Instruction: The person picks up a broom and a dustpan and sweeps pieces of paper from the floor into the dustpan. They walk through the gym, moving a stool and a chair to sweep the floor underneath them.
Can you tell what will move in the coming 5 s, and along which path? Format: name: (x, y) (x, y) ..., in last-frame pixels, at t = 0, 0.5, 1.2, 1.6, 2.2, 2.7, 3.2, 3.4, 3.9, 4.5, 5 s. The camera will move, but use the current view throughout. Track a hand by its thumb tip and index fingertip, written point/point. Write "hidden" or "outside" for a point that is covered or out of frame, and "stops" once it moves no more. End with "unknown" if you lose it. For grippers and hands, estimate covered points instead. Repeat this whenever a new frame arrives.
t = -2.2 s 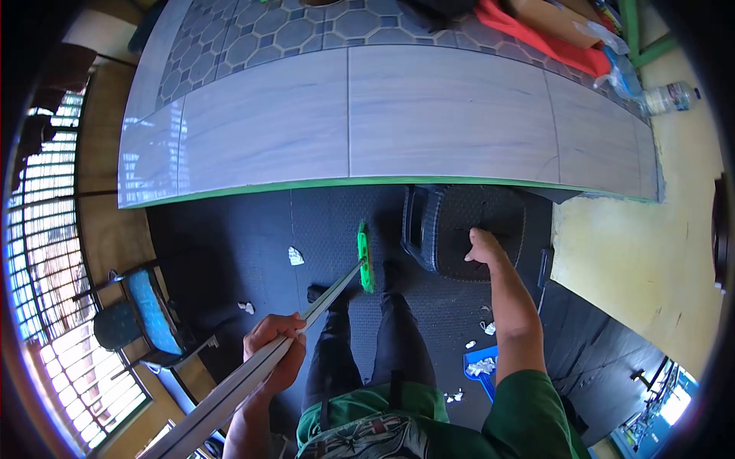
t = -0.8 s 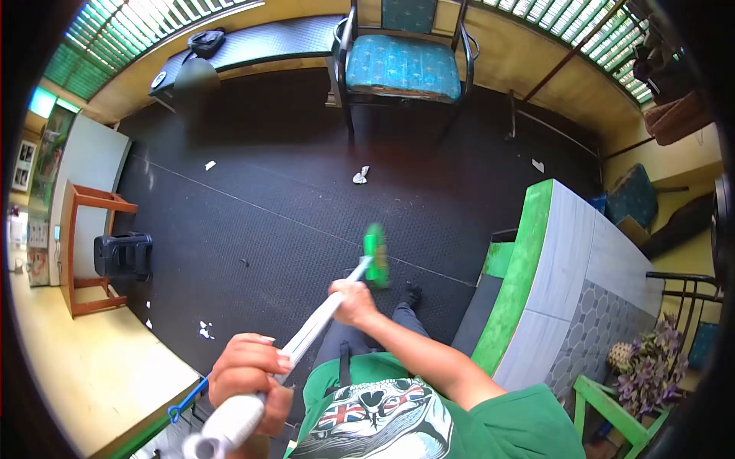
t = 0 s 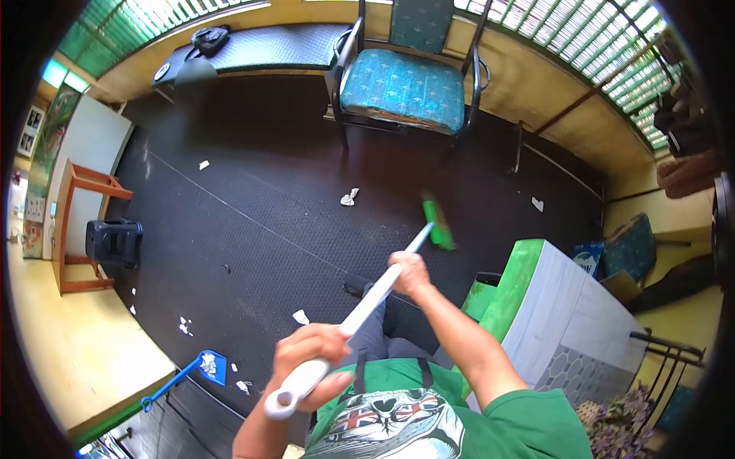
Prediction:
green broom with white handle: (390, 278) (301, 205) (281, 178) (326, 147) (264, 191) (545, 101) (567, 122) (594, 122) (603, 128) (612, 102) (623, 154)
crumpled white paper piece: (347, 200) (347, 200) (269, 128) (278, 251) stops
small white paper scrap: (355, 192) (355, 192) (279, 141) (273, 275) stops
crumpled white paper piece: (537, 204) (537, 204) (537, 204) (537, 204) (537, 204) (537, 204) (537, 204) (537, 204) (537, 204) (630, 126) (497, 236)
small white paper scrap: hidden (522, 248) (522, 248) (522, 248) (522, 248) (522, 248) (522, 248) (522, 248) (522, 248) (522, 248) (561, 230)
right hand: (391, 271)/(395, 269) (315, 250)/(319, 244) (286, 233)/(284, 227) (339, 196)/(343, 190) (262, 253)/(263, 247) (505, 125)/(511, 126) (533, 126)/(537, 125) (549, 132)/(551, 133) (583, 135)/(587, 141) (577, 115)/(579, 121) (595, 160)/(596, 165)

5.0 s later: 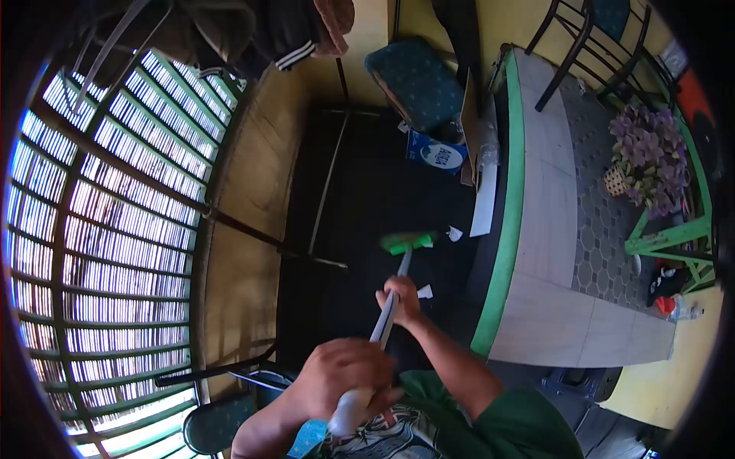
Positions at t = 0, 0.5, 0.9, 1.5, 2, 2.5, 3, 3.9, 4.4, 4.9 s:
green broom with white handle: (392, 301) (377, 160) (405, 182) (447, 211) (411, 219) (397, 269) (348, 177) (419, 356) (447, 426) outside
crumpled white paper piece: (425, 293) (425, 293) (425, 293) (425, 293) (425, 293) (425, 295) (407, 348) (407, 348) (475, 454) (438, 406)
crumpled white paper piece: (455, 234) (455, 234) (455, 234) (455, 234) (455, 234) (454, 296) (437, 349) (437, 349) (495, 441) (477, 428)
small white paper scrap: (428, 243) (439, 263) (446, 278) (446, 278) (446, 278) (437, 329) (435, 339) stops
left hand: (392, 391)/(382, 386) (403, 231)/(397, 216) (425, 229)/(410, 216) (436, 256)/(440, 239) (303, 244)/(319, 217) (333, 229)/(323, 218) (323, 212)/(329, 198) unknown
right hand: (379, 293)/(390, 296) (361, 162)/(368, 164) (383, 202)/(393, 206) (425, 213)/(433, 218) (393, 229)/(401, 240) (385, 277)/(396, 287) (330, 185)/(338, 186) unknown

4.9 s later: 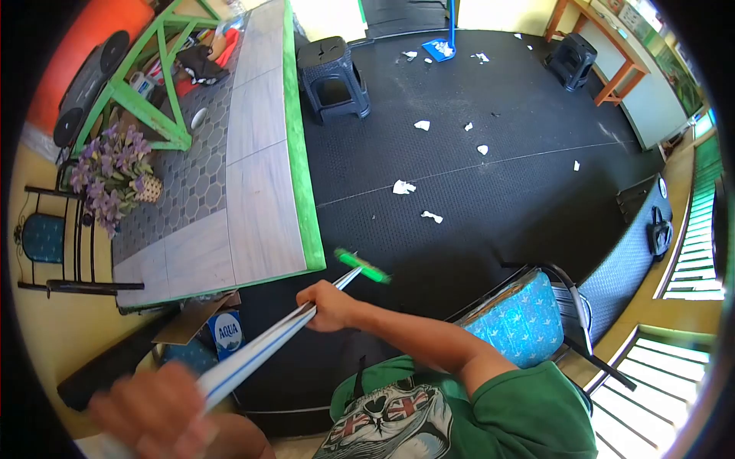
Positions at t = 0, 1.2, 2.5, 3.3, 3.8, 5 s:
green broom with white handle: (305, 313) (323, 104) (394, 6) (460, 3) (466, 102) (476, 196)
crumpled white paper piece: (482, 149) (482, 149) (482, 149) (501, 24) (496, 120) (496, 120)
crumpled white paper piece: (432, 216) (432, 216) hidden (476, 20) (443, 119) (443, 119)
crumpled white paper piece: (403, 187) (403, 187) (403, 187) (475, 41) (450, 114) (450, 114)
left hand: outside/(157, 447) (254, 91)/(245, 95) outside outside (469, 22)/(471, 23) (459, 123)/(469, 143)
right hand: (306, 318)/(314, 312) (333, 141)/(335, 139) (369, 40)/(375, 37) (443, 29)/(447, 31) (441, 146)/(443, 150) (461, 232)/(465, 232)

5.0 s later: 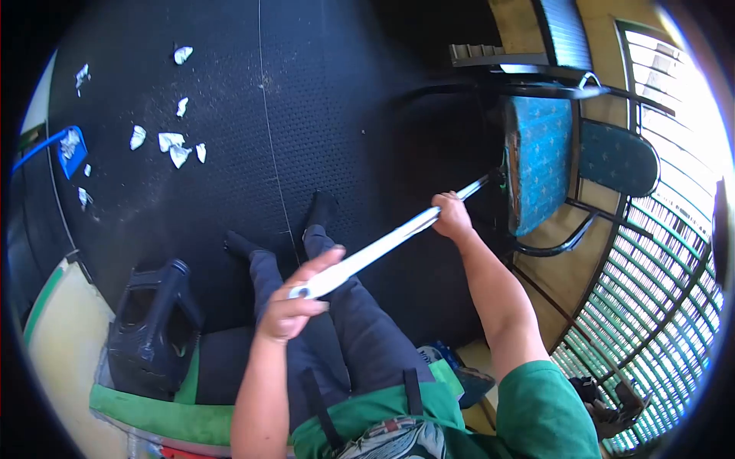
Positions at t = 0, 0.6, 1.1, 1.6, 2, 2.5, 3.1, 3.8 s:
green broom with white handle: (423, 220) (244, 266) (422, 282) (388, 386) (459, 377) (489, 350) (329, 270) hidden
right hand: (434, 216)/(436, 211) (189, 319)/(190, 313) (379, 256)/(388, 254) (282, 437)/(302, 436) (369, 306)/(384, 315) (416, 304)/(432, 306) (319, 266)/(325, 255) (346, 106)/(340, 75)

